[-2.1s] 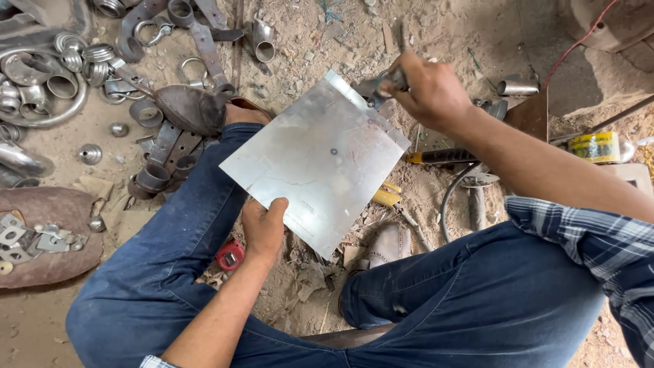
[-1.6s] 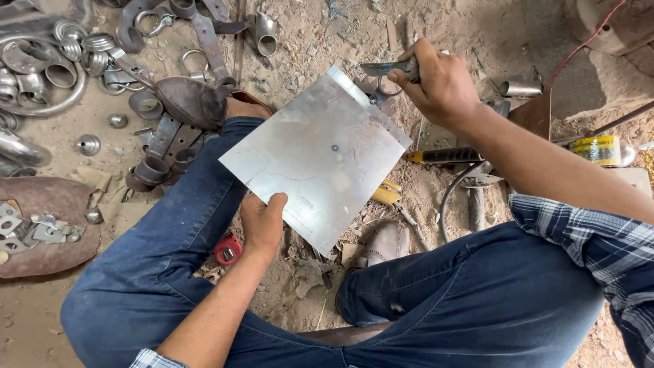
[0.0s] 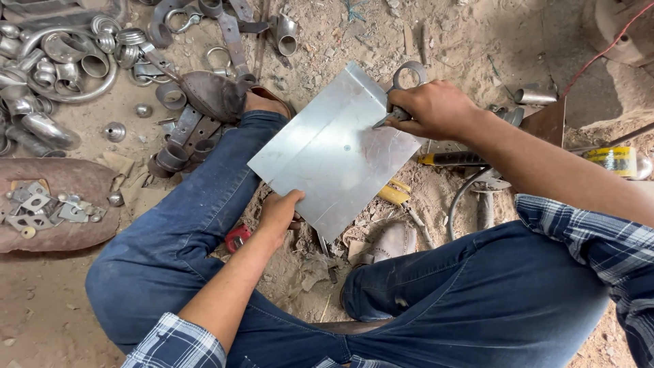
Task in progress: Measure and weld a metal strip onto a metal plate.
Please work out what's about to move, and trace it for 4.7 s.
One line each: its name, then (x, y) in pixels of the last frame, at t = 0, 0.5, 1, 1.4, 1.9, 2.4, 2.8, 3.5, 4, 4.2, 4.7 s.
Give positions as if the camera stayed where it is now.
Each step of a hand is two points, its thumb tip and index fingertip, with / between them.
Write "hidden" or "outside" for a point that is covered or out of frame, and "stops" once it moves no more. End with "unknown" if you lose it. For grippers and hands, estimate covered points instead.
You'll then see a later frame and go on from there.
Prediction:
metal plate with attached strip: (335, 153) (338, 153) (339, 123) (382, 72) (396, 96) (382, 130) (383, 127) (378, 130) stops
chipping hammer: (393, 116) (416, 107) (496, 89) (515, 132) (517, 145) (506, 142) (446, 101) (393, 98) (395, 108) (396, 105) (397, 102)
left hand: (301, 194)/(302, 203) (308, 189)/(303, 194) (306, 112)/(309, 107) (359, 62)/(344, 70) (389, 120)/(403, 108) (393, 185)/(392, 183) (380, 213)/(380, 181) (348, 190)/(341, 183) stops
right hand: (387, 124)/(401, 112) (413, 101)/(431, 99) (489, 86)/(509, 83) (505, 117)/(521, 111) (510, 129)/(522, 124) (500, 130)/(513, 126) (443, 106)/(457, 98) (388, 101)/(405, 96) (390, 109)/(409, 103) (388, 110)/(407, 105) (397, 99)/(411, 99)

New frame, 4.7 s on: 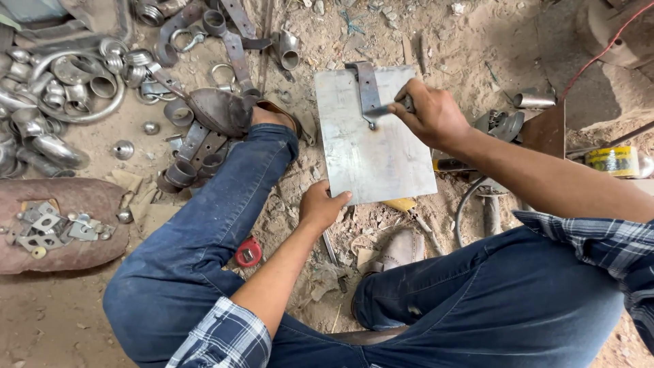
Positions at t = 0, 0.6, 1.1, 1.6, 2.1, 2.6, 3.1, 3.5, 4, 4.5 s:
metal plate with attached strip: (374, 136) (374, 136) (377, 137) (376, 139) (372, 147) (370, 144) (369, 144) (370, 143) (377, 150) (377, 150)
chipping hammer: (392, 107) (398, 107) (443, 109) hidden hidden hidden hidden hidden hidden hidden
yellow and black welding electrode holder: (452, 165) (452, 165) (452, 165) (452, 165) (452, 165) (460, 169) (454, 161) (521, 135) (491, 182) (462, 179)
left hand: (348, 195)/(343, 189) (347, 195)/(342, 190) (348, 192)/(338, 185) (342, 191)/(331, 168) (313, 175)/(313, 156) (312, 175)/(310, 157) (311, 177)/(308, 158) (313, 174)/(311, 157) (299, 168)/(286, 136) (166, 206)/(159, 203)
right hand: (392, 105)/(406, 104) (398, 104)/(412, 105) (444, 100)/(457, 105) (473, 206)/(475, 209) (458, 222)/(461, 221) (472, 185)/(465, 169) (461, 174)/(460, 159) (525, 155)/(537, 130) (471, 191)/(484, 176) (443, 186)/(456, 180)

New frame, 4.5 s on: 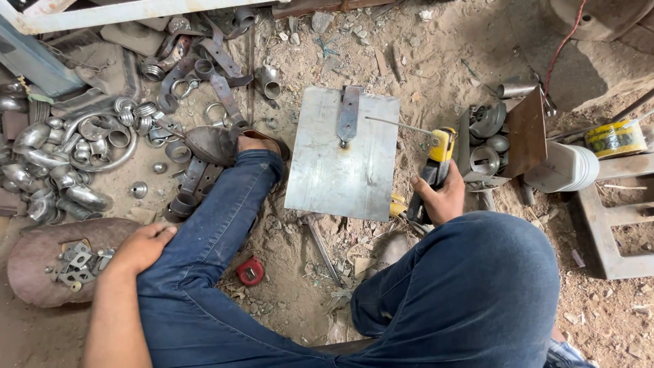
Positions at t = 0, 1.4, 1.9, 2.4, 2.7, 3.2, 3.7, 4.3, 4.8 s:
yellow and black welding electrode holder: (434, 169) (424, 166) (426, 167) (422, 168) (426, 165) (422, 164) (420, 167) (424, 166) (409, 166)
left hand: (174, 229)/(170, 226) (176, 224)/(177, 217) (175, 223)/(175, 215) (172, 225)/(173, 218) (172, 223)/(173, 217) (173, 224)/(173, 217) (173, 224)/(173, 216) (306, 163)/(301, 173) (302, 163)/(301, 168)
right hand: (415, 178)/(430, 170) (403, 173)/(414, 166) (404, 172)/(417, 163) (402, 176)/(412, 168) (403, 173)/(416, 169) (402, 172)/(413, 167) (398, 175)/(413, 166) (400, 179)/(417, 171) (388, 187)/(409, 169)

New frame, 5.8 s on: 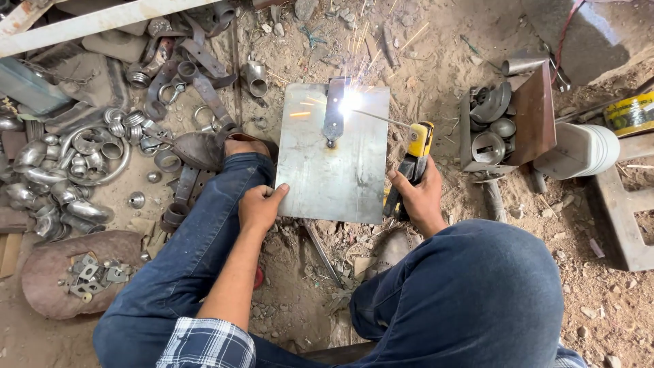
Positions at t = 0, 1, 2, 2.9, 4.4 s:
yellow and black welding electrode holder: (413, 162) (414, 162) (412, 163) (418, 159) (508, 189)
right hand: (391, 172)/(406, 165) (393, 172)/(407, 169) (391, 172)/(404, 167) (402, 167)/(409, 163) (471, 205)/(501, 190)

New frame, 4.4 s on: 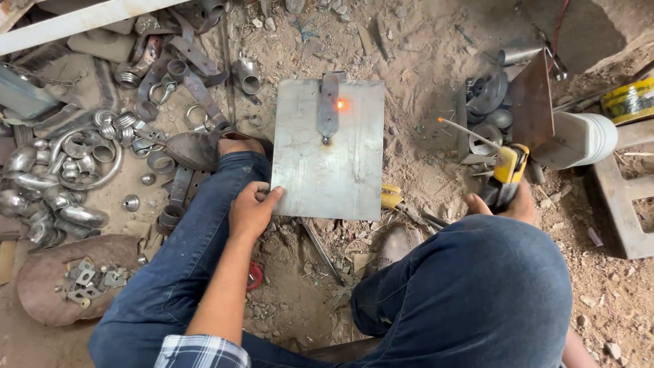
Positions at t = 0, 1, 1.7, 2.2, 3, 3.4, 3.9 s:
metal plate with attached strip: (328, 149) (326, 148) (326, 147) (326, 147) (325, 143) (318, 153) (312, 174)
yellow and black welding electrode holder: (504, 181) (425, 126) stops
left hand: (281, 190)/(269, 190) (276, 208)/(265, 193) (280, 202)/(275, 194) (280, 201)/(270, 185) (282, 146)/(279, 157) (269, 174)/(285, 182) (263, 195)/(282, 204)
right hand: (467, 198)/(497, 182) (433, 138)/(427, 125) (433, 218)/(441, 208) (426, 234)/(432, 224) (368, 184)/(375, 169) (370, 206)/(386, 195) (368, 221)/(382, 207)

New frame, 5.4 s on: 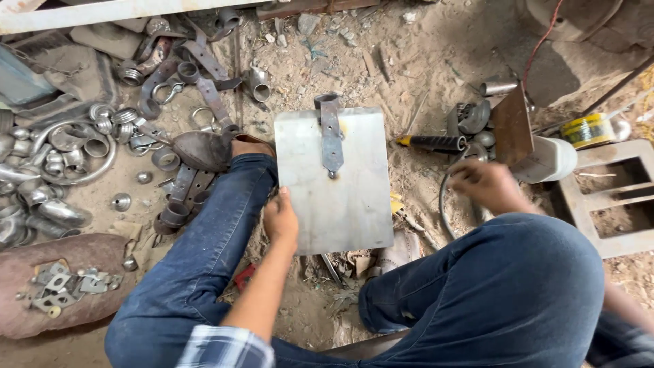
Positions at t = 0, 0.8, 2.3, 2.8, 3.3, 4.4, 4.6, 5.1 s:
metal plate with attached strip: (333, 181) (351, 163) stops
left hand: (284, 188)/(292, 202) (305, 160)/(307, 170) (254, 176)/(254, 162) (258, 184)/(257, 169) stops
right hand: (452, 186)/(451, 176) (397, 280)/(381, 244) (473, 145)/(474, 125) (473, 140)/(469, 123) (470, 143)/(467, 124) (467, 146)/(464, 127) (467, 145)/(464, 127) (369, 204)/(369, 182)

